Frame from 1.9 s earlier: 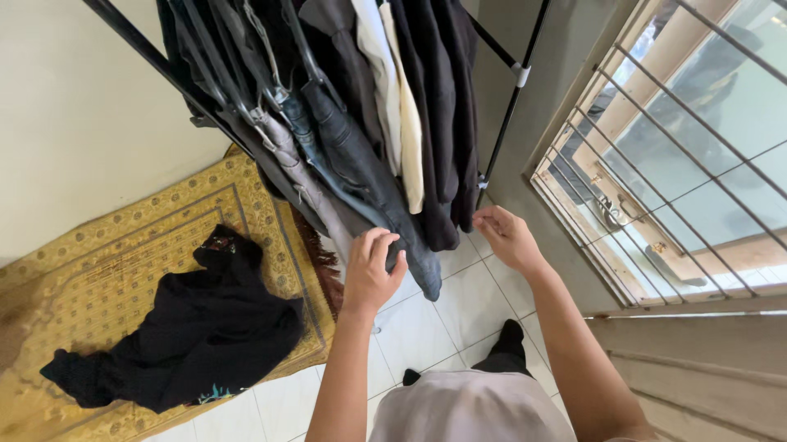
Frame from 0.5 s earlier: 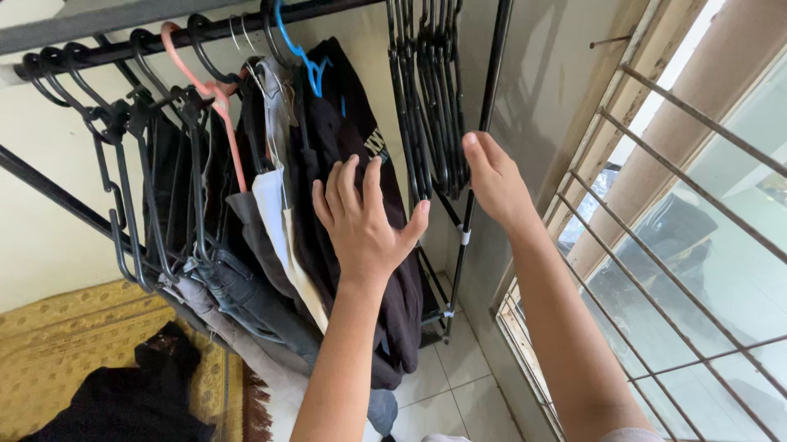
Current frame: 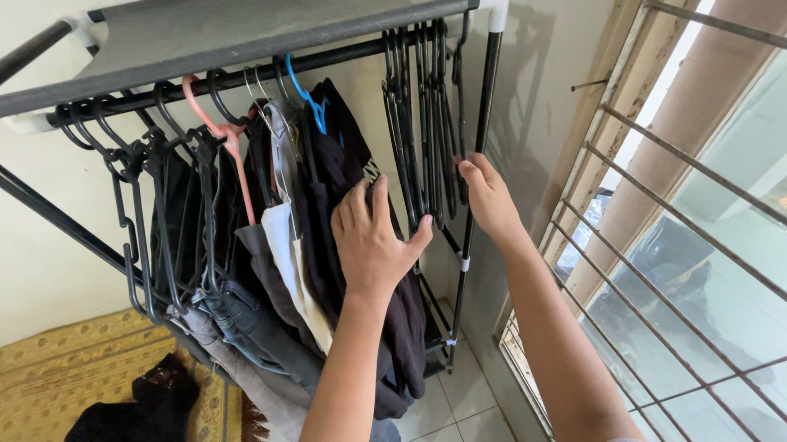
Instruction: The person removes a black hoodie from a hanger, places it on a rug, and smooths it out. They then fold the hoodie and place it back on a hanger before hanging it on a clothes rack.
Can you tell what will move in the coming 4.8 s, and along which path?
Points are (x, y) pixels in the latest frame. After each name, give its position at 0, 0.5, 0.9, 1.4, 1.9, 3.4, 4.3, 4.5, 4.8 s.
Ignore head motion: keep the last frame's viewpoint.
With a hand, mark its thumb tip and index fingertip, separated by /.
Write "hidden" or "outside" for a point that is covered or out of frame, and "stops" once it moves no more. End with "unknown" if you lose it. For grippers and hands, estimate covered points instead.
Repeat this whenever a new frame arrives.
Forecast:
black hoodie with colorful print: (141, 411) (141, 411) (141, 411) (141, 411) (141, 411) (141, 411) outside outside outside
black plastic hanger: (461, 110) (459, 136) (471, 145) (546, 226) (459, 327) (157, 434) (160, 309) (151, 310) (143, 387)
left hand: (424, 216)/(381, 180) (420, 216)/(384, 187) (416, 233)/(388, 197) (405, 289)/(393, 263) (359, 379)/(356, 366) outside outside/(75, 429) (72, 431)/(61, 430) (76, 420)/(82, 424)
right hand: (464, 163)/(458, 160) (469, 198)/(462, 181) (452, 250)/(477, 202) (454, 278)/(460, 245) (402, 369)/(379, 344) outside/(187, 441) (179, 367)/(180, 355) (175, 365)/(175, 349) (191, 382)/(185, 382)

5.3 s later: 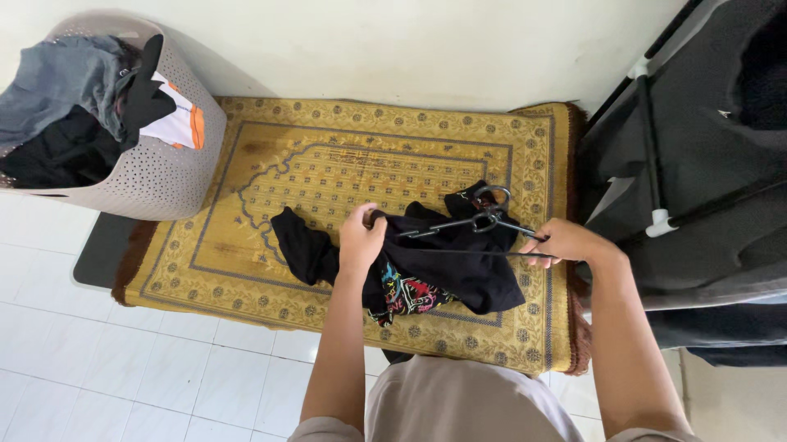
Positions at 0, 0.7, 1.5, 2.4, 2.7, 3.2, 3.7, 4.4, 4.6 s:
black hoodie with colorful print: (424, 260) (430, 260) (414, 254) (371, 229) (359, 240) (383, 259) (402, 262) (407, 277) (410, 293)
black plastic hanger: (467, 231) (447, 213) (391, 201) (351, 184) (377, 205) (395, 225) (403, 261) (403, 287) (404, 308)
left hand: (382, 217)/(375, 207) (420, 204)/(412, 203) (361, 207)/(353, 218) (329, 184)/(325, 200) (358, 199)/(349, 210) (380, 220)/(374, 230) (389, 265)/(381, 257) (387, 297)/(384, 278) (389, 319)/(384, 300)
right hand: (533, 248)/(526, 257) (489, 237)/(481, 240) (461, 237)/(456, 215) (461, 201)/(474, 194) (414, 210)/(419, 201) (421, 249)/(433, 231) (418, 282)/(428, 276) (424, 308)/(434, 300) (425, 331)/(433, 321)

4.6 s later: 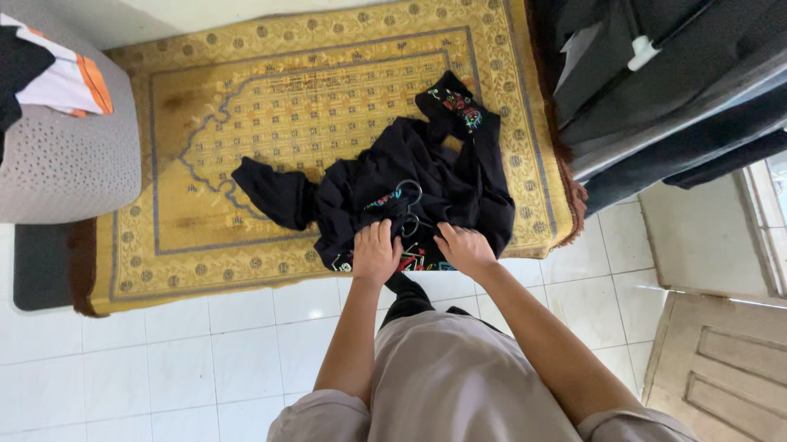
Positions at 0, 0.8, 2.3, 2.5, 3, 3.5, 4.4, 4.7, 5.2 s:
black hoodie with colorful print: (416, 203) (424, 268) outside (629, 436) (785, 364) outside outside outside outside
black plastic hanger: (409, 223) (432, 334) (601, 429) (657, 408) outside outside outside outside outside
left hand: (398, 238)/(388, 221) (419, 341)/(411, 338) (586, 431)/(584, 425) (644, 408)/(643, 399) (757, 324)/(727, 308) outside outside outside outside
right hand: (436, 238)/(442, 227) (465, 343)/(468, 331) outside/(621, 433) (682, 432)/(678, 416) outside outside outside outside outside

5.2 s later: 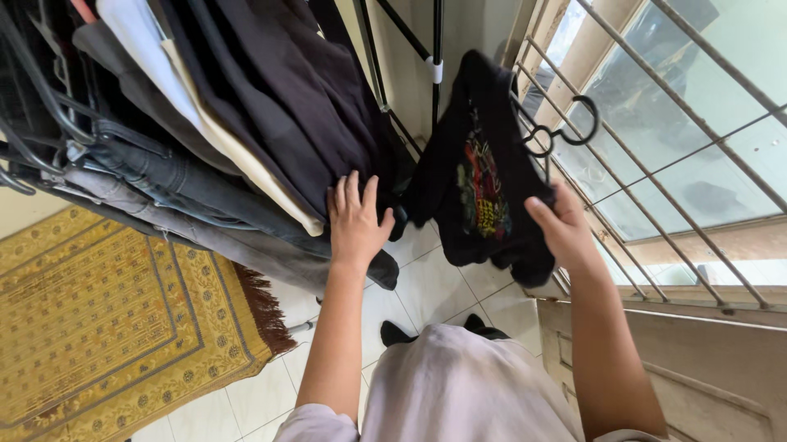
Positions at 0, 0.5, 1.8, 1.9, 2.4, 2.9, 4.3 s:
black hoodie with colorful print: (482, 178) (446, 175) (335, 51) (329, 25) (305, 1) (299, 9) outside
black plastic hanger: (536, 142) (455, 99) outside outside outside outside hidden
left hand: (389, 209)/(373, 177) (339, 161)/(327, 128) (237, 24)/outside (234, 19)/outside outside outside (301, 146)/(265, 98)
right hand: (530, 200)/(528, 184) (452, 167)/(461, 157) outside outside outside outside (297, 93)/(298, 45)

